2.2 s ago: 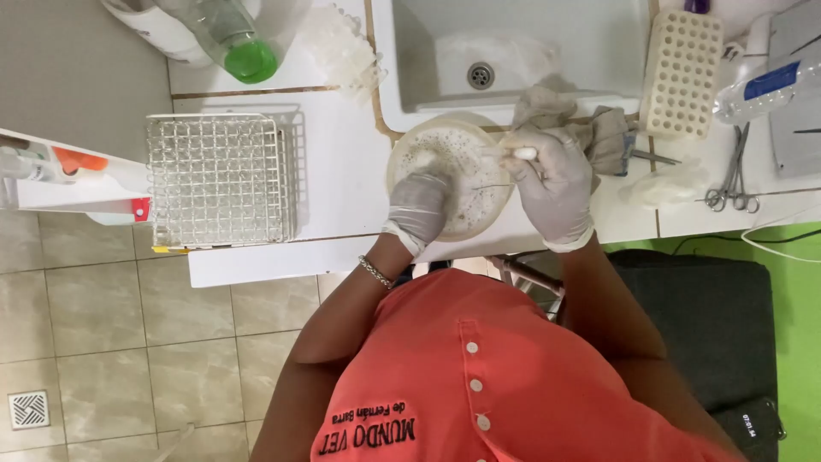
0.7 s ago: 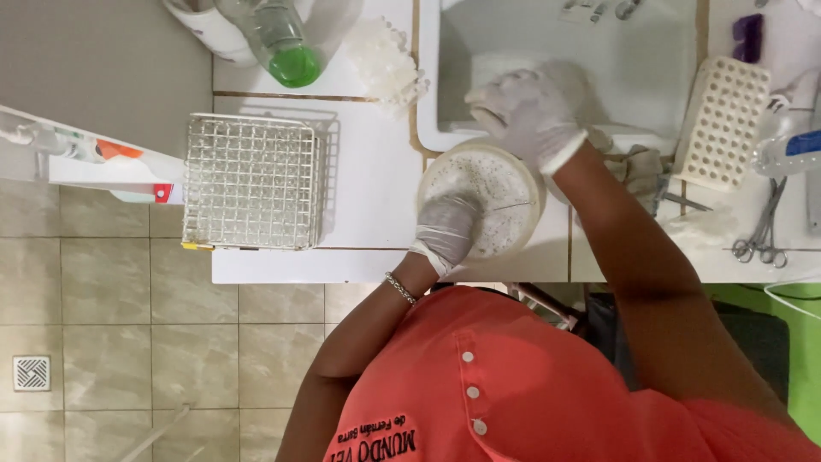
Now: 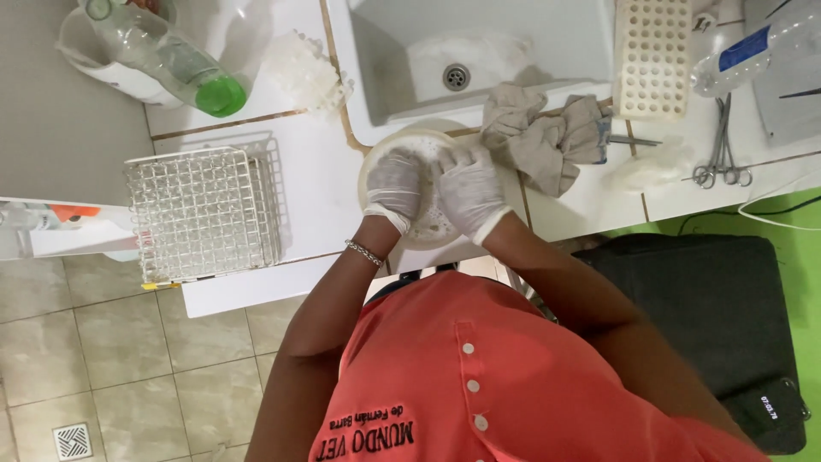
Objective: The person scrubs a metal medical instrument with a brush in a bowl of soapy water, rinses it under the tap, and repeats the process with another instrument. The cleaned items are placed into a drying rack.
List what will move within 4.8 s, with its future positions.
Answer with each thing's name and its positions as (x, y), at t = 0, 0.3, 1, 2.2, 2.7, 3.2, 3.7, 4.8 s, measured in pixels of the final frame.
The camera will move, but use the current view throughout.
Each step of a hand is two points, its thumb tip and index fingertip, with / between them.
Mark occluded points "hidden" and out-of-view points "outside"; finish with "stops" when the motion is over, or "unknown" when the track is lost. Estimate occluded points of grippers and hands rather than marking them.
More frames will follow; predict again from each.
thin wire brush with white bristles: hidden hidden (451, 175) (464, 172) (468, 163) (459, 164) (432, 171) (433, 171)
small translucent plastic tube: hidden hidden (412, 182) (409, 178) (409, 167) (405, 164) (397, 167) (395, 168)
left hand: (407, 169)/(409, 172) (409, 163)/(405, 167) (421, 187)/(403, 183) (391, 155)/(395, 150) (393, 161)/(397, 151) (389, 161)/(393, 152) (400, 163)/(402, 158) (405, 169)/(402, 160)
right hand: (441, 187)/(439, 172) (439, 177)/(438, 178) (478, 184)/(487, 181) (499, 164)/(498, 155) (516, 159)/(517, 155) (503, 167)/(505, 159) (461, 178)/(462, 172) (468, 179)/(470, 165)

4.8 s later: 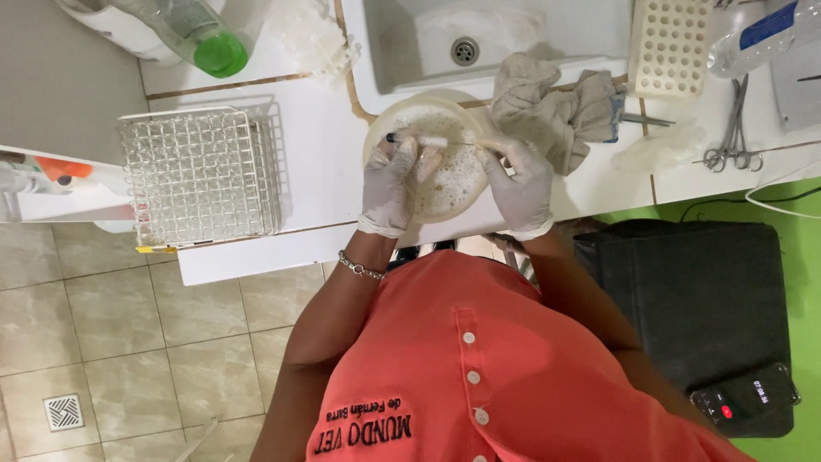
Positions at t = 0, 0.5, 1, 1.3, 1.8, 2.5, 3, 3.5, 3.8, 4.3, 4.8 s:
thin wire brush with white bristles: (441, 142) (439, 144) (440, 148) (443, 149) (446, 151) (466, 148) (470, 146) (442, 145) (460, 139) (446, 140) (444, 141)
left hand: (412, 141)/(409, 131) (409, 144)/(406, 135) (407, 144)/(407, 141) (411, 144)/(410, 142) (413, 148)/(413, 139) (404, 148)/(403, 139) (399, 147)/(398, 136) (413, 141)/(412, 134) (399, 129)/(400, 125) (412, 128)/(409, 124) (421, 128)/(415, 120)
right hand: (478, 151)/(480, 137) (487, 149)/(488, 144) (486, 162)/(483, 155) (488, 162)/(487, 151) (490, 156)/(493, 151) (525, 142)/(519, 138) (533, 140)/(525, 138) (488, 148)/(488, 145) (513, 139)/(510, 137) (497, 139)/(496, 138) (485, 147)/(483, 147)

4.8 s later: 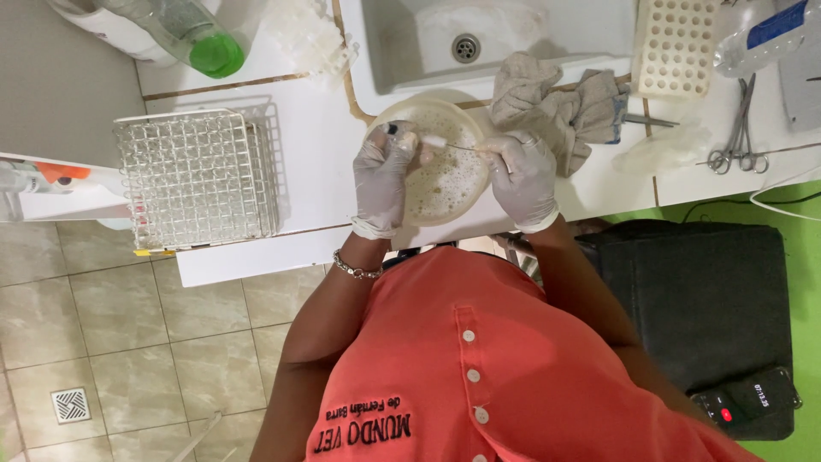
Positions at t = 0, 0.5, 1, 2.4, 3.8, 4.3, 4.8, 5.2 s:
thin wire brush with white bristles: (443, 144) (467, 146) (454, 175) hidden hidden hidden (454, 164) (472, 146)
small translucent plastic tube: (403, 132) (393, 132) (416, 134) (328, 47) (350, 58) stops
left hand: (419, 131)/(413, 123) (380, 118)/(382, 116) (423, 137)/(423, 129) (418, 169)/(418, 169) (425, 140)/(422, 145) (423, 141)/(421, 140) (431, 152)/(433, 135) (423, 161)/(425, 146)
right hand: (484, 150)/(482, 150) (512, 147)/(508, 146) (479, 174)/(479, 167) (329, 49)/(327, 46) (452, 192)/(460, 180) (449, 176)/(454, 180) (480, 165)/(494, 163) (501, 148)/(509, 148)

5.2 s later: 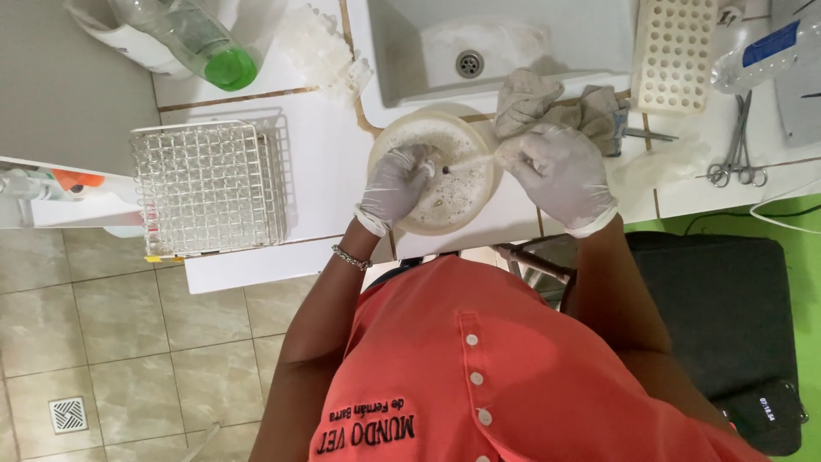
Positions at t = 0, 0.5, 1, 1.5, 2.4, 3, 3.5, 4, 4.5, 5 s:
thin wire brush with white bristles: (477, 160) (476, 149) (459, 158) (444, 157) (470, 141) (452, 146) stops
left hand: (429, 174)/(431, 159) (432, 169)/(439, 158) (433, 174)/(439, 165) (430, 165)/(432, 156) (438, 190)/(432, 150) (428, 170)/(445, 165) (425, 175)/(445, 170) (434, 172)/(435, 165) (432, 174)/(434, 170) (428, 170)/(435, 174)
right hand: (506, 162)/(514, 163) (507, 147)/(506, 146) (481, 156)/(488, 154) (437, 161)/(439, 140) (477, 131)/(480, 97) (477, 117)/(494, 65) (496, 93)/(495, 85) (485, 110)/(486, 101) (489, 94)/(493, 84) (499, 93)/(495, 88)

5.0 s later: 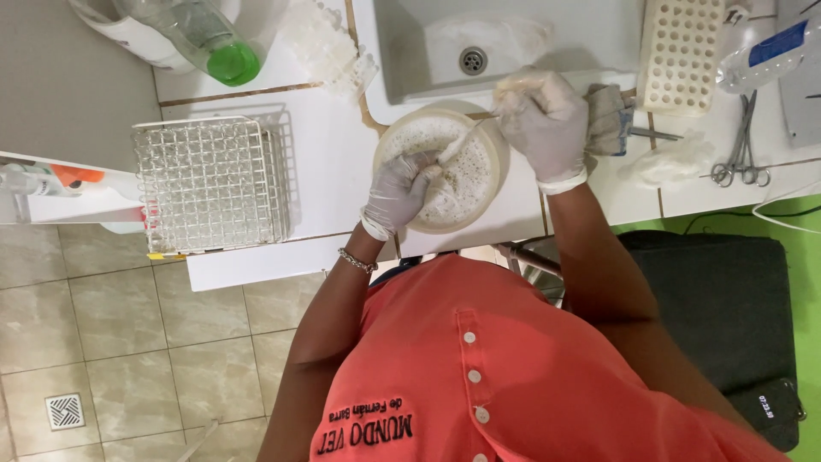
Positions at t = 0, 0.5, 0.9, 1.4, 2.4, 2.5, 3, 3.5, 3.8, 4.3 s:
thin wire brush with white bristles: (462, 140) (458, 144) (461, 142) (452, 137) (456, 142) (451, 149) (440, 152) (458, 138) (463, 148) (461, 149)
small translucent plastic tube: (430, 168) (429, 169) (431, 168) (424, 144) (423, 160) (424, 163) (420, 160) (422, 155) (433, 161) (432, 166)
left hand: (433, 166)/(440, 170) (430, 168)/(427, 184) (434, 168)/(440, 156) (420, 149)/(425, 134) (428, 166)/(423, 154) (433, 172)/(430, 167) (425, 170)/(433, 164) (424, 160)/(427, 147) (439, 162)/(441, 162) (439, 168)/(441, 171)
right hand: (507, 89)/(503, 84) (494, 102)/(493, 99) (517, 91)/(511, 86) (489, 122)/(488, 112) (459, 144)/(459, 144) (455, 144)/(461, 92) (445, 163)/(451, 154) (466, 144)/(471, 128) (441, 152)/(446, 142) (441, 154)/(445, 148)

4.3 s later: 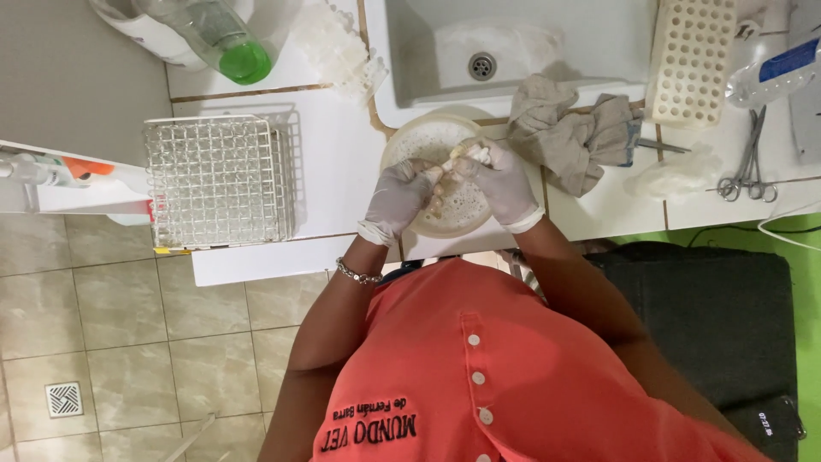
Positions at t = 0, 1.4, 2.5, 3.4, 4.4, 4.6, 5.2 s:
small translucent plastic tube: (437, 171) (441, 167) (445, 162) (443, 150) (440, 159) stops
left hand: (445, 173)/(446, 176) (446, 175)/(446, 159) (441, 166)/(446, 148) (438, 165)/(443, 146) (450, 155)/(439, 149) (450, 172)/(449, 164) (453, 165)/(450, 173)
right hand: (447, 159)/(451, 154) (460, 158)/(463, 145) (479, 137)/(478, 134) (463, 125)/(456, 116) (433, 162)/(430, 148) (458, 147)/(454, 135) (443, 153)/(445, 141)

